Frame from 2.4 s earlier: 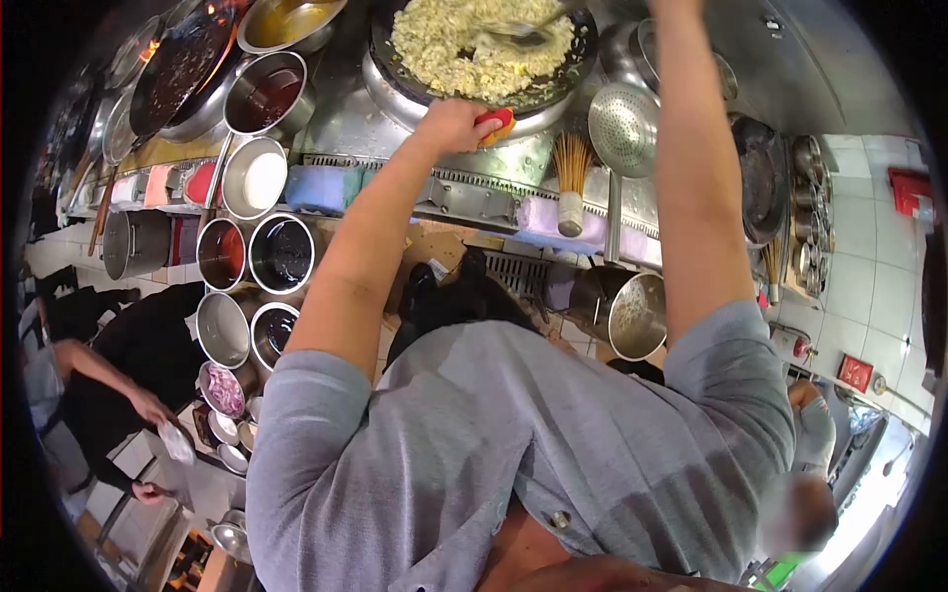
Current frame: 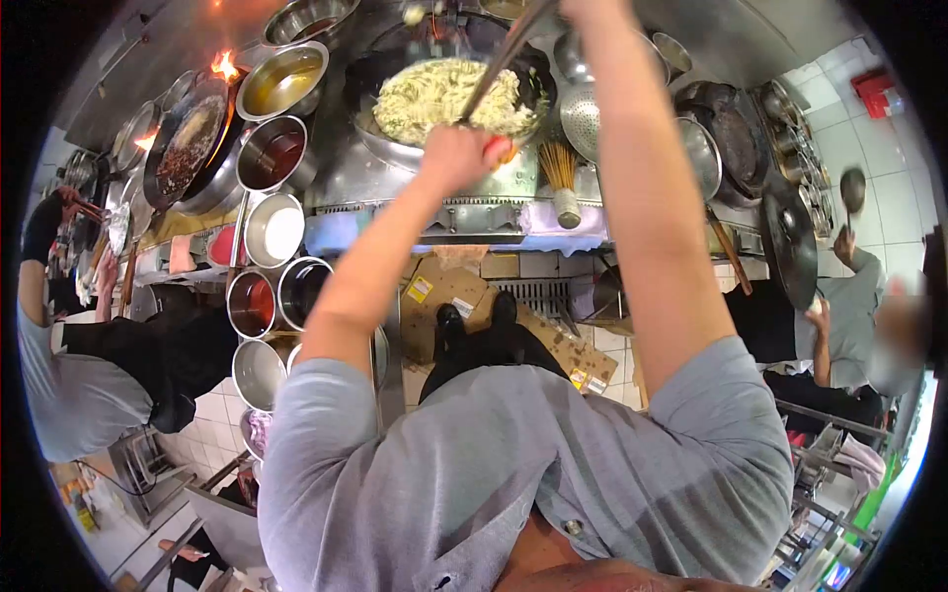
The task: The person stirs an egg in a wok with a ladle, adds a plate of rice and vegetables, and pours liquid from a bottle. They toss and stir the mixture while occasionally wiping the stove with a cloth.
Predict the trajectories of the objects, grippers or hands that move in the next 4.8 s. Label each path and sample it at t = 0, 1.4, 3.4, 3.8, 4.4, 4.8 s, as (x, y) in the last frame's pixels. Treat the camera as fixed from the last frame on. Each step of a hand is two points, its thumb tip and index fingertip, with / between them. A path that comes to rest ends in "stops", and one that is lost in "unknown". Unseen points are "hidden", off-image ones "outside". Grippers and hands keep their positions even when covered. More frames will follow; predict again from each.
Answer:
black wok of fried rice: hidden (445, 99) (446, 63) (472, 64) (468, 59) (449, 66)
long metal ladle with wooden handle: hidden (478, 79) (503, 17) (504, 115) (517, 90) (441, 85)
red and yellow cloth: hidden (498, 196) (475, 143) (468, 144) (481, 141) (464, 145)

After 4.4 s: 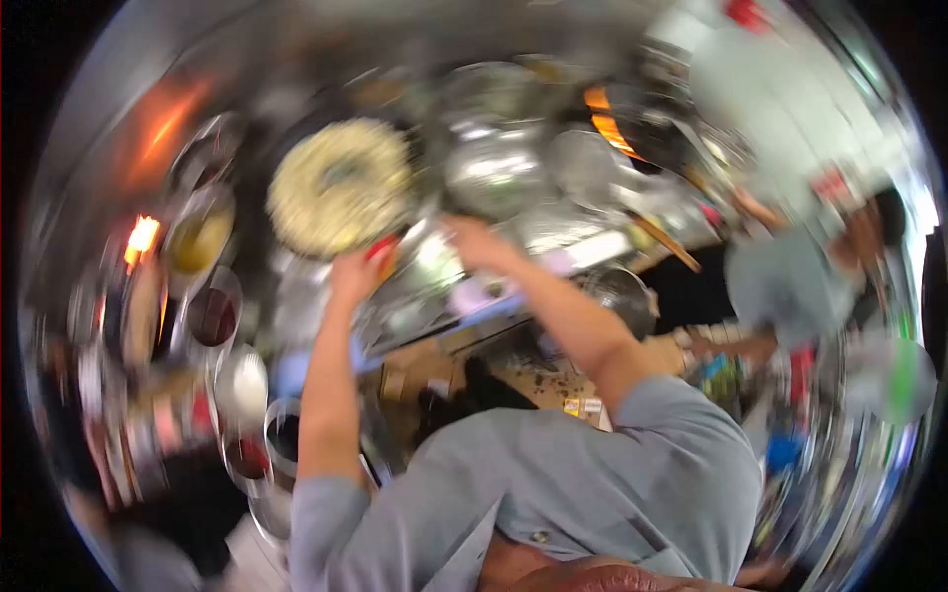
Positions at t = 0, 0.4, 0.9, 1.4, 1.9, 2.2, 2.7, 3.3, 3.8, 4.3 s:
black wok of fried rice: (344, 181) (330, 193) (332, 191) (330, 246) (322, 209) (327, 225) (326, 199) (327, 197) (331, 198) (335, 218)
long metal ladle with wooden handle: (397, 192) (328, 217) (355, 219) (475, 259) (391, 249) (413, 253) (460, 239) (424, 215) (402, 238) (389, 233)
red and yellow cloth: (384, 255) (371, 263) (377, 259) (404, 276) (382, 268) (394, 258) (376, 261) (372, 263) (384, 252) (411, 288)
left hand: (386, 245)/(373, 255) (372, 255)/(364, 258) (374, 252)/(368, 258) (398, 264)/(387, 272) (389, 271)/(381, 280) (397, 256)/(386, 264) (373, 254)/(365, 262) (372, 256)/(360, 262) (383, 247)/(374, 253) (414, 294)/(404, 299)
right hand: (445, 237)/(436, 224) (378, 249)/(374, 237) (404, 248)/(397, 231) (598, 288)/(557, 257) (467, 278)/(439, 253) (495, 265)/(461, 247) (538, 270)/(517, 242) (477, 229)/(458, 212) (488, 288)/(462, 253) (463, 265)/(436, 244)

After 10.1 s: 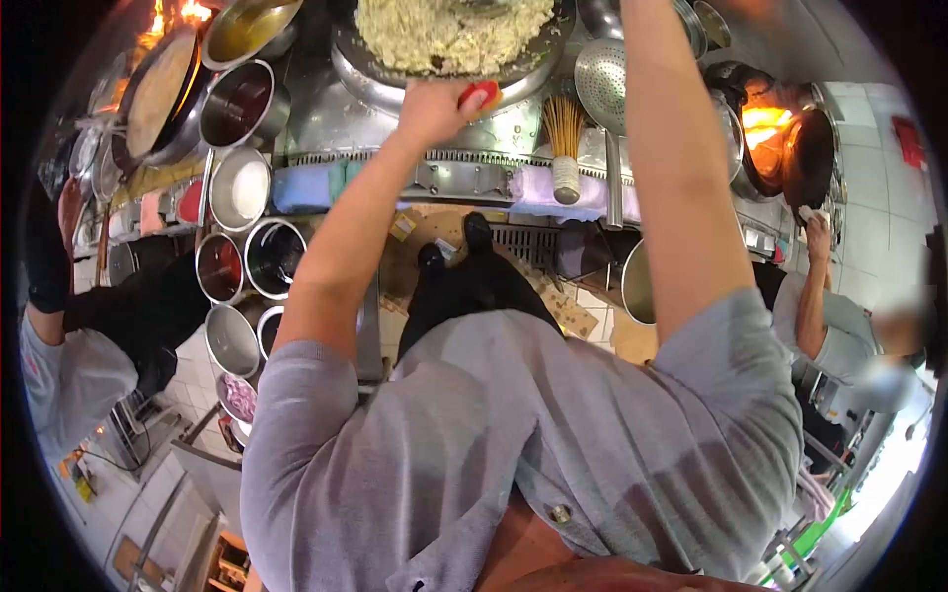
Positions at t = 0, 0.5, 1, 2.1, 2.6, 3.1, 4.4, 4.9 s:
black wok of fried rice: hidden hidden (440, 37) (418, 50) (423, 46) (433, 27) (425, 36) (431, 61)
long metal ladle with wooden handle: hidden hidden (489, 3) (518, 48) (478, 37) (479, 22) (498, 19) (529, 46)
red and yellow cloth: hidden hidden (495, 145) (497, 116) (494, 120) (485, 143) (483, 157) (480, 195)

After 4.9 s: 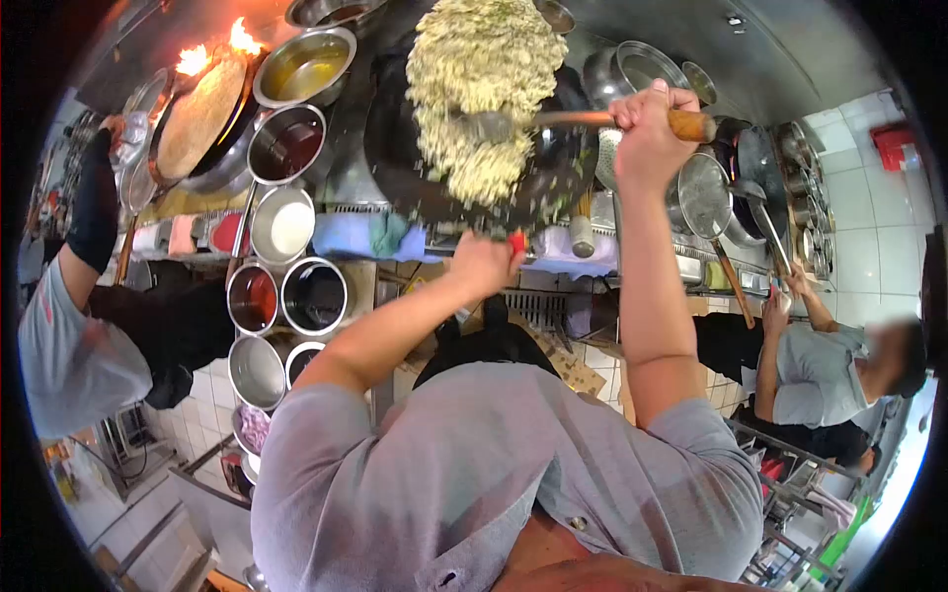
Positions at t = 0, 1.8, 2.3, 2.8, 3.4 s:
black wok of fried rice: (481, 126) (492, 76) stops
long metal ladle with wooden handle: (570, 118) (539, 43) (580, 25) (527, 44) (569, 46)
red and yellow cloth: (517, 244) (508, 158) (511, 155) (506, 159) (521, 156)
left hand: (526, 245)/(505, 246) (508, 162)/(487, 160) (510, 154)/(489, 148) (433, 361)/(435, 373) (521, 158)/(506, 150)
right hand: (665, 75)/(669, 94) outside outside outside outside

